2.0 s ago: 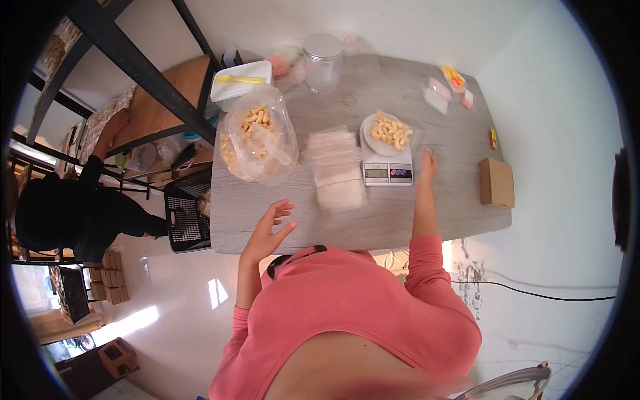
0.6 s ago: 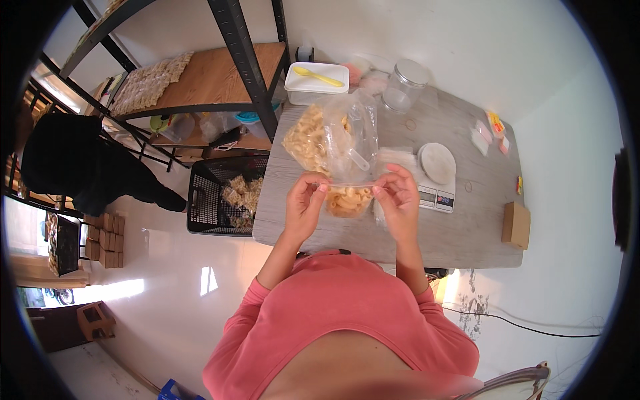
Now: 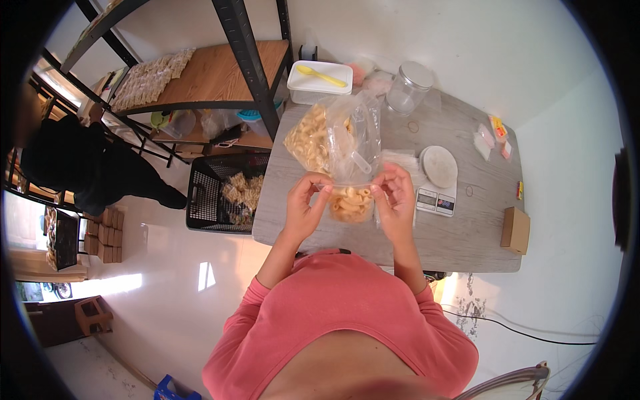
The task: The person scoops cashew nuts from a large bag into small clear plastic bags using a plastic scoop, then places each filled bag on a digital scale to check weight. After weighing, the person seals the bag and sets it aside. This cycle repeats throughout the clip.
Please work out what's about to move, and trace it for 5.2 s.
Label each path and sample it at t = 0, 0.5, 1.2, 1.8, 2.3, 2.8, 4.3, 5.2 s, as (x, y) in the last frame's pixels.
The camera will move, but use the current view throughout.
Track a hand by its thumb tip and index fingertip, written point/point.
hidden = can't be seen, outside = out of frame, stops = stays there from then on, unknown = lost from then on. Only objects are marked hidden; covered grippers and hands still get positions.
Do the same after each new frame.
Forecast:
small clear plastic bag of cashews: (351, 202) (348, 207) (344, 207) (338, 209) (336, 206) (318, 217) (237, 192) hidden
left hand: (328, 187)/(329, 184) (329, 188)/(329, 186) (333, 190)/(330, 188) (340, 196)/(329, 172) (338, 195)/(323, 168) (296, 198)/(278, 175) (235, 199)/(228, 199) (383, 204)/(377, 184)
right hand: (373, 187)/(383, 165) (367, 188)/(378, 164) (356, 190)/(370, 166) (347, 194)/(357, 169) (347, 195)/(357, 172) (338, 203)/(342, 184) (420, 209)/(420, 200) (404, 198)/(412, 186)

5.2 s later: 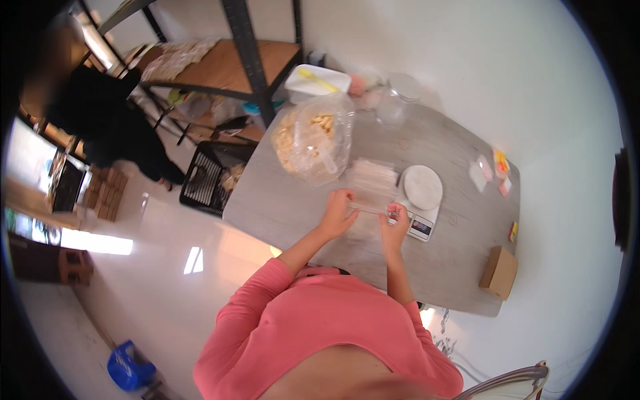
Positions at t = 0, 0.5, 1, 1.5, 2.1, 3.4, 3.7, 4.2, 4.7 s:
small clear plastic bag: (370, 198) (384, 189) (348, 217) (316, 228) (303, 231) (286, 195) (291, 199) (292, 195) (292, 204)
left hand: (354, 213)/(352, 191) (360, 222)/(355, 200) (329, 217)/(331, 190) (309, 219)/(308, 199) (295, 223)/(293, 190) (300, 209)/(278, 166) (303, 213)/(291, 174) (265, 188)/(250, 170) (256, 184)/(264, 188)
right hand: (378, 212)/(389, 201) (408, 200)/(412, 198) (358, 220)/(368, 207) (322, 220)/(324, 212) (313, 221)/(309, 211) (295, 197)/(303, 187) (298, 204)/(297, 186) (310, 209)/(311, 183) (319, 206)/(318, 195)

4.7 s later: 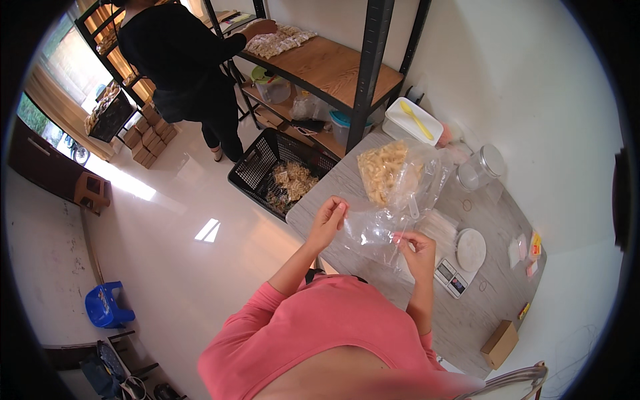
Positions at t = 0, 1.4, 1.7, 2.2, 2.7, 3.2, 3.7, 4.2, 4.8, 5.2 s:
small clear plastic bag: (370, 234) (377, 247) (373, 246) (362, 241) (347, 217) (345, 215) (362, 210) (365, 212) (374, 208) (366, 211)
translucent plastic scoop: (412, 200) (412, 200) (412, 200) (412, 200) (412, 200) (412, 200) (414, 180) (407, 187) (403, 193) (421, 193)
left hand: (341, 203)/(346, 209) (377, 266)/(386, 219) (377, 260)/(385, 227) (376, 254)/(377, 224) (359, 228)/(355, 198) (357, 213)/(354, 189) (375, 212)/(370, 189) (377, 217)/(375, 191) (383, 220)/(383, 188) (377, 223)/(374, 190)
right hand: (393, 244)/(395, 234) (374, 249)/(380, 239) (380, 240)/(385, 236) (390, 231)/(382, 226) (413, 221)/(422, 213) (424, 210)/(428, 203) (427, 188)/(426, 178) (416, 204)/(417, 198) (415, 204)/(411, 200) (437, 213)/(434, 210)

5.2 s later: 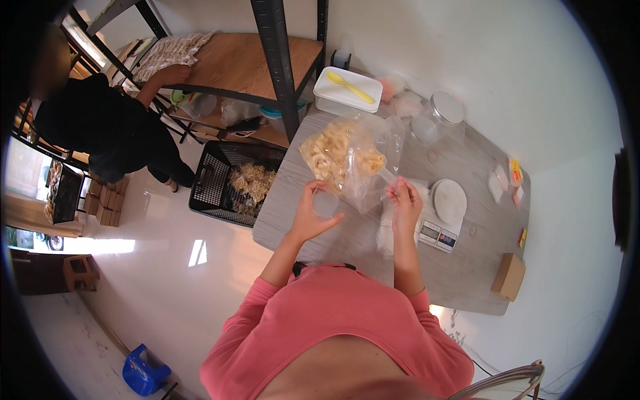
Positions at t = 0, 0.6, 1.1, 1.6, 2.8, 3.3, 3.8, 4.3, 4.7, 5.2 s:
small clear plastic bag: (325, 208) (348, 238) (366, 241) (319, 226) (327, 209) (331, 208) (321, 212) (337, 227) (348, 233) (344, 236)
translucent plastic scoop: (378, 167) (405, 211) (389, 237) (402, 182) (360, 177) (360, 174) (374, 170) (392, 191) (386, 224) (373, 230)
left hand: (341, 215)/(325, 184) (361, 246)/(356, 214) (373, 256)/(375, 222) (333, 234)/(324, 203) (339, 220)/(327, 189) (342, 219)/(334, 186) (337, 222)/(324, 192) (351, 237)/(340, 203) (357, 245)/(350, 209) (359, 250)/(359, 215)
right hand: (402, 182)/(398, 178) (442, 222)/(438, 216) (407, 232)/(408, 222) (431, 203)/(431, 198) (370, 189)/(367, 185) (369, 186)/(368, 180) (394, 192)/(392, 185) (428, 216)/(425, 209) (430, 231)/(426, 227) (404, 225)/(401, 217)

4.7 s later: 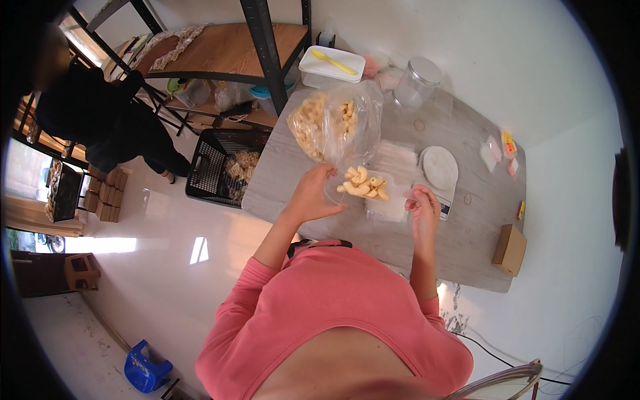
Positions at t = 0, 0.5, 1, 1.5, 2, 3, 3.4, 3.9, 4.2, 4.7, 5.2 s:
small clear plastic bag: (334, 193) (330, 196) (323, 189) (287, 181) (308, 181) (322, 187) (323, 190) (318, 186) (316, 191) (312, 201) (331, 195)
translucent plastic scoop: (374, 187) (358, 189) (377, 166) (356, 123) (347, 142) (376, 175) (354, 183) (364, 178) (379, 142) (358, 147) (349, 150)
left hand: (344, 206)/(334, 169) (346, 211)/(343, 174) (337, 200)/(324, 164) (294, 184)/(280, 151) (320, 184)/(313, 151) (333, 198)/(324, 166) (336, 200)/(322, 167) (334, 197)/(317, 161) (331, 204)/(315, 164) (318, 211)/(321, 161) (328, 197)/(321, 151)
right hand: (419, 191)/(414, 187) (388, 180)/(385, 172) (421, 172)/(421, 163) (374, 140)/(374, 137) (356, 156)/(356, 153) (421, 184)/(419, 179) (398, 182)/(395, 177) (412, 179)/(410, 175) (411, 167)/(410, 161) (360, 165)/(367, 155) (340, 179)/(345, 163)

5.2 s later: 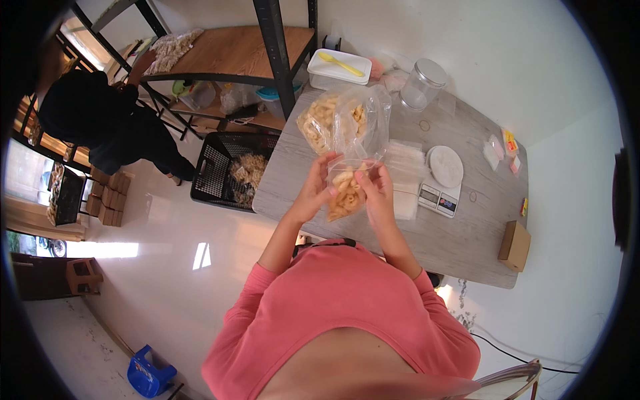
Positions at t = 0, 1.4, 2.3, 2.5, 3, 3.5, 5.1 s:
small clear plastic bag: (346, 192) (356, 199) (351, 194) (347, 196) (344, 191) (341, 189) (326, 177)
translucent plastic scoop: (360, 149) (360, 149) (360, 149) (360, 149) (360, 149) (360, 149) (383, 143)
left hand: (344, 194)/(334, 150) (357, 185)/(355, 169) (357, 211)/(346, 184) (347, 210)/(338, 177) (358, 213)/(337, 159) (350, 209)/(338, 161) (341, 188)/(320, 155)
right hand: (354, 176)/(358, 161) (366, 178)/(372, 164) (368, 178)/(374, 167) (370, 185)/(374, 174) (352, 187)/(353, 180) (358, 179)/(355, 176) (409, 174)/(405, 166)

